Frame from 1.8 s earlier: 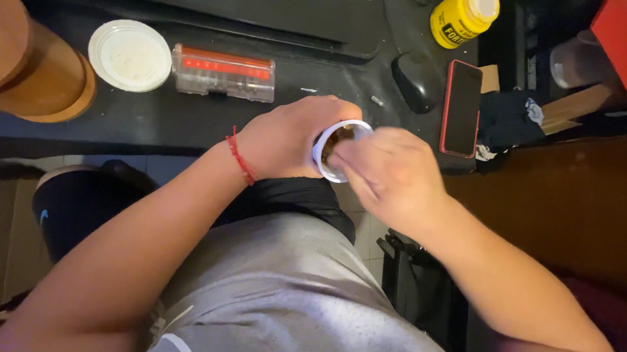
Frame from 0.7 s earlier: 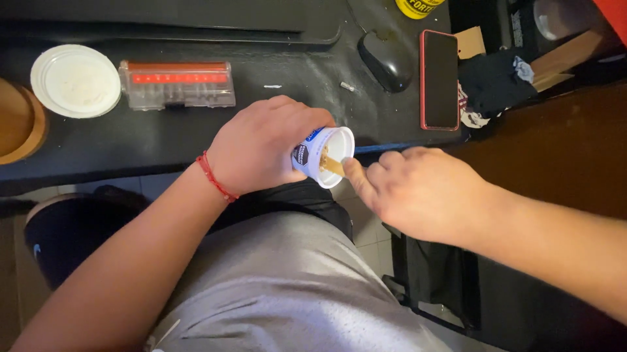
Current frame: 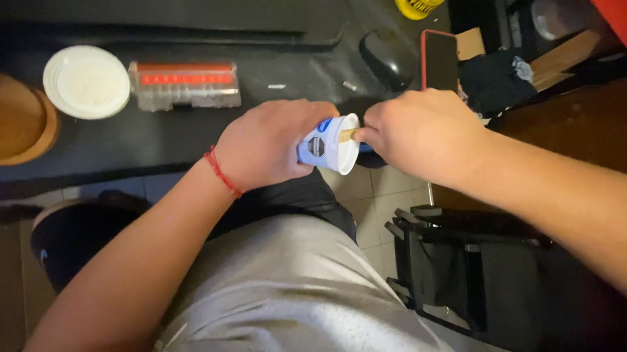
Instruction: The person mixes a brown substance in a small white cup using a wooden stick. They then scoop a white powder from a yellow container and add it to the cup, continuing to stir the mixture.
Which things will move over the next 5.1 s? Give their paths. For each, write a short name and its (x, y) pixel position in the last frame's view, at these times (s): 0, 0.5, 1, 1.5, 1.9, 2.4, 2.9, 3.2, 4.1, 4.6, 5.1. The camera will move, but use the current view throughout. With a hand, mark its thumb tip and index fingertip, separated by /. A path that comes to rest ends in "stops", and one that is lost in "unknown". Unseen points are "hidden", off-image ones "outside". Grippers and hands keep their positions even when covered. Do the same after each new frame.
small white plastic cup: (330, 144) (323, 129) (317, 132) (306, 112) (307, 122) (307, 123) (309, 124) (303, 137) (323, 235) (329, 260) (339, 215)
flat wooden stirring stick: (350, 135) (341, 104) (329, 142) (320, 96) (318, 127) (312, 128) (317, 105) (321, 135) (335, 230) (337, 263) hidden
left hand: (304, 156)/(330, 129) (302, 157)/(323, 123) (303, 153)/(321, 109) (315, 153)/(308, 88) (323, 154)/(322, 93) (323, 143)/(314, 108) (321, 149)/(318, 98) (322, 159)/(314, 124) (312, 217)/(316, 200) (331, 245)/(326, 225) (349, 212)/(336, 182)
right hand: (358, 134)/(393, 140) (345, 104)/(392, 105) (382, 144)/(379, 149) (379, 123)/(366, 122) (364, 125)/(360, 128) (359, 136)/(357, 142) (356, 115)/(362, 128) (342, 130)/(346, 149) (350, 231)/(349, 247) (382, 276)/(339, 268) (351, 245)/(354, 246)

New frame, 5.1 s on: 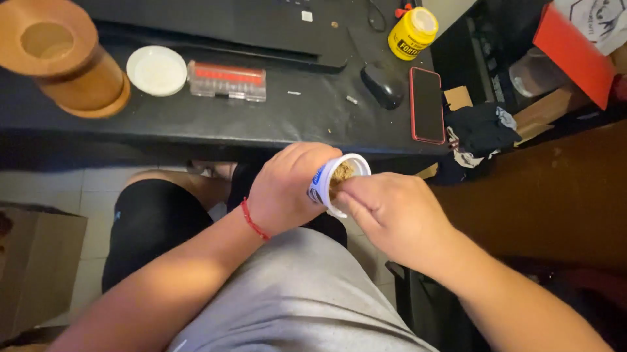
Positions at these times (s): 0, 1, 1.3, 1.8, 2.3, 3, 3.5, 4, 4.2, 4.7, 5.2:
small white plastic cup: (336, 184) (339, 126) (336, 121) (335, 114) (334, 125) (334, 130) (331, 123) (333, 131) (331, 127) (327, 132) (328, 124)
flat wooden stirring stick: hidden hidden (340, 120) (352, 118) (338, 127) (358, 137) (344, 124) (337, 131) (352, 138) (341, 120) (347, 98)
left hand: (344, 183)/(335, 154) (344, 138)/(349, 99) (342, 126)/(344, 98) (343, 126)/(339, 90) (342, 132)/(341, 107) (338, 135)/(339, 110) (342, 151)/(336, 107) (344, 145)/(336, 110) (343, 138)/(336, 110) (338, 156)/(328, 118) (336, 155)/(334, 110)
right hand: (344, 197)/(347, 201) (343, 129)/(333, 127) (361, 147)/(347, 126) (363, 114)/(351, 117) (346, 150)/(339, 130) (382, 162)/(366, 140) (367, 137)/(348, 126) (358, 153)/(343, 133) (365, 147)/(348, 134) (374, 129)/(348, 115) (347, 100)/(354, 102)

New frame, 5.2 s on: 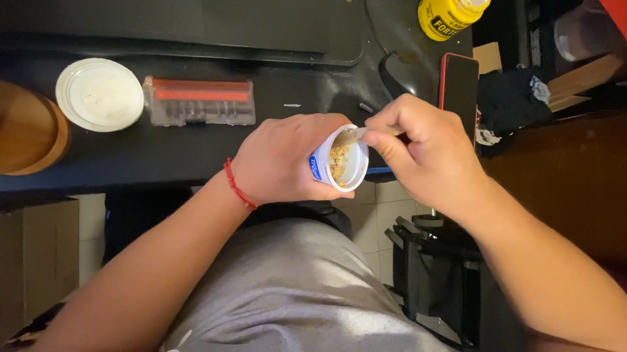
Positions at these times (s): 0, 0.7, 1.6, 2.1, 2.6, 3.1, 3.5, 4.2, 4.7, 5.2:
small white plastic cup: (339, 157) (342, 169) (341, 161) (342, 162) (343, 164) (338, 161) (331, 147) (333, 145) (333, 149) (337, 158)
flat wooden stirring stick: (365, 133) (369, 147) (389, 129) (377, 124) (402, 120) (380, 143) (376, 149) (362, 147) (352, 147) (358, 155)
left hand: (348, 198)/(346, 139) (347, 201)/(347, 145) (346, 194)/(349, 144) (348, 195)/(346, 145) (348, 196)/(348, 144) (348, 195)/(345, 150) (344, 189)/(344, 130) (348, 186)/(341, 132) (348, 185)/(343, 138) (343, 159)/(343, 148)
right hand: (367, 138)/(374, 137) (378, 142)/(385, 148) (402, 118)/(412, 128) (381, 87)/(386, 111) (421, 76)/(424, 101) (391, 152)/(393, 148) (409, 171)/(405, 170) (385, 163)/(375, 161) (375, 173)/(364, 163) (376, 186)/(367, 171)

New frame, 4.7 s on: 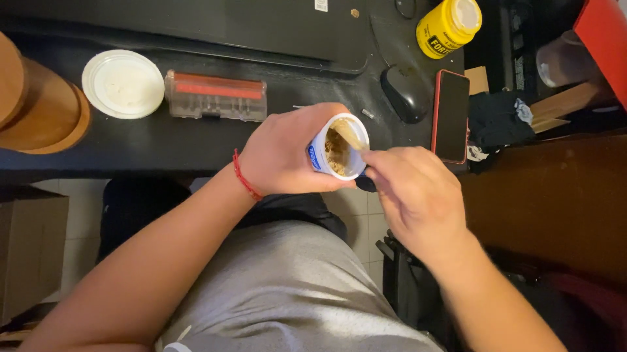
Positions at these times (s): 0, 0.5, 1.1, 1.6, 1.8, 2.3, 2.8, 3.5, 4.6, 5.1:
small white plastic cup: (338, 147) (341, 155) (346, 155) (343, 157) (341, 157) (344, 159) (344, 142) (347, 136) (345, 139) (344, 154)
flat wooden stirring stick: (357, 144) (362, 150) (354, 150) (354, 155) (354, 156) (353, 160) (349, 161) (371, 159) (346, 153) (347, 163)
left hand: (350, 180)/(348, 137) (346, 157)/(347, 146) (350, 165)/(337, 154) (344, 159)/(361, 139) (350, 162)/(348, 152) (360, 165)/(353, 156) (341, 165)/(354, 128) (339, 165)/(355, 108) (340, 168)/(359, 114) (343, 167)/(361, 130)
right hand: (377, 168)/(367, 159) (378, 179)/(370, 165) (367, 173)/(357, 157) (372, 164)/(360, 161) (379, 174)/(377, 173) (365, 163)/(348, 171) (387, 172)/(369, 160) (392, 169)/(394, 170) (362, 162)/(358, 158) (362, 174)/(365, 173)

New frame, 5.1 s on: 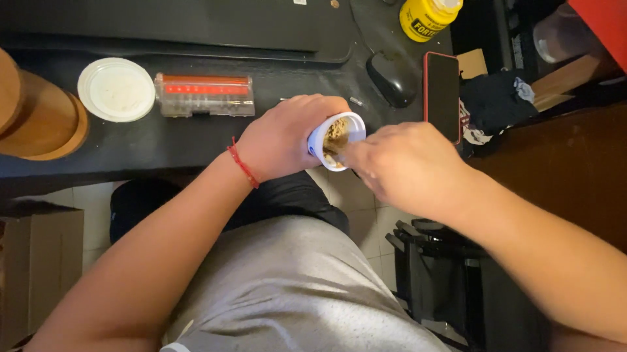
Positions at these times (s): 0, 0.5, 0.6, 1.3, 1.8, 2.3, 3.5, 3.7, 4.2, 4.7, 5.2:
small white plastic cup: (336, 141) (338, 146) (337, 149) (327, 144) (339, 142) (334, 142) (328, 143) (339, 134) (338, 132) stops
flat wooden stirring stick: (339, 150) (342, 147) (338, 157) (342, 153) (345, 150) (342, 142) (351, 138) (353, 137) (352, 144) (362, 150) (375, 159)
left hand: (337, 154)/(350, 116) (330, 158)/(340, 137) (329, 160)/(344, 135) (333, 153)/(346, 124) (337, 156)/(355, 118) (340, 155)/(347, 125) (338, 154)/(328, 141) (355, 157)/(333, 132) (349, 165)/(345, 109) (348, 154)/(342, 110) (350, 156)/(342, 113)
right hand: (354, 158)/(357, 158) (360, 163)/(360, 158) (354, 160)/(356, 162) (355, 151)/(368, 154) (354, 152)/(345, 161) (382, 154)/(358, 142) (359, 157)/(363, 164) (373, 149)/(384, 165) (369, 147)/(354, 154) (381, 152)/(360, 148) (400, 172)/(374, 157)

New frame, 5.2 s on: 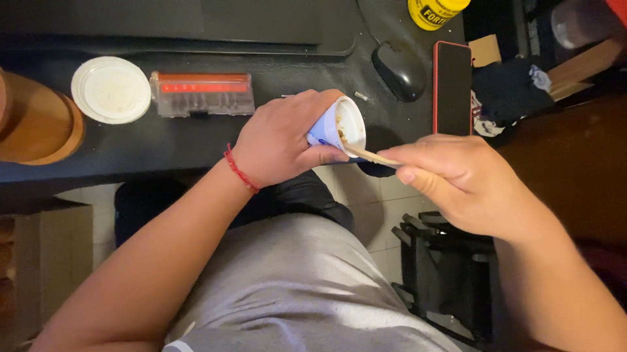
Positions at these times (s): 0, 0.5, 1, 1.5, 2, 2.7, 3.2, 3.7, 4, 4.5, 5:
small white plastic cup: (337, 127) (338, 127) (333, 137) (337, 134) (339, 135) (337, 122) (340, 134) (336, 131) (337, 132) (333, 109) (342, 113)
flat wooden stirring stick: (377, 159) (385, 162) (353, 143) (357, 142) (372, 133) (455, 120) (374, 141) (370, 141) (366, 114) (366, 119) (370, 137)
left hand: (351, 156)/(343, 109) (349, 155)/(339, 108) (347, 170)/(345, 106) (349, 165)/(345, 105) (350, 168)/(346, 107) (341, 160)/(336, 88) (355, 158)/(344, 108) (357, 161)/(336, 108) (355, 162)/(336, 100) (349, 149)/(332, 84) (352, 139)/(337, 108)
right hand: (404, 174)/(377, 157) (417, 182)/(396, 163) (356, 146)/(340, 136) (377, 136)/(373, 136) (401, 116)/(398, 118) (476, 133)/(501, 124) (391, 136)/(398, 139) (395, 131)/(399, 139) (388, 116)/(393, 120) (389, 134)/(382, 130) (400, 155)/(389, 148)

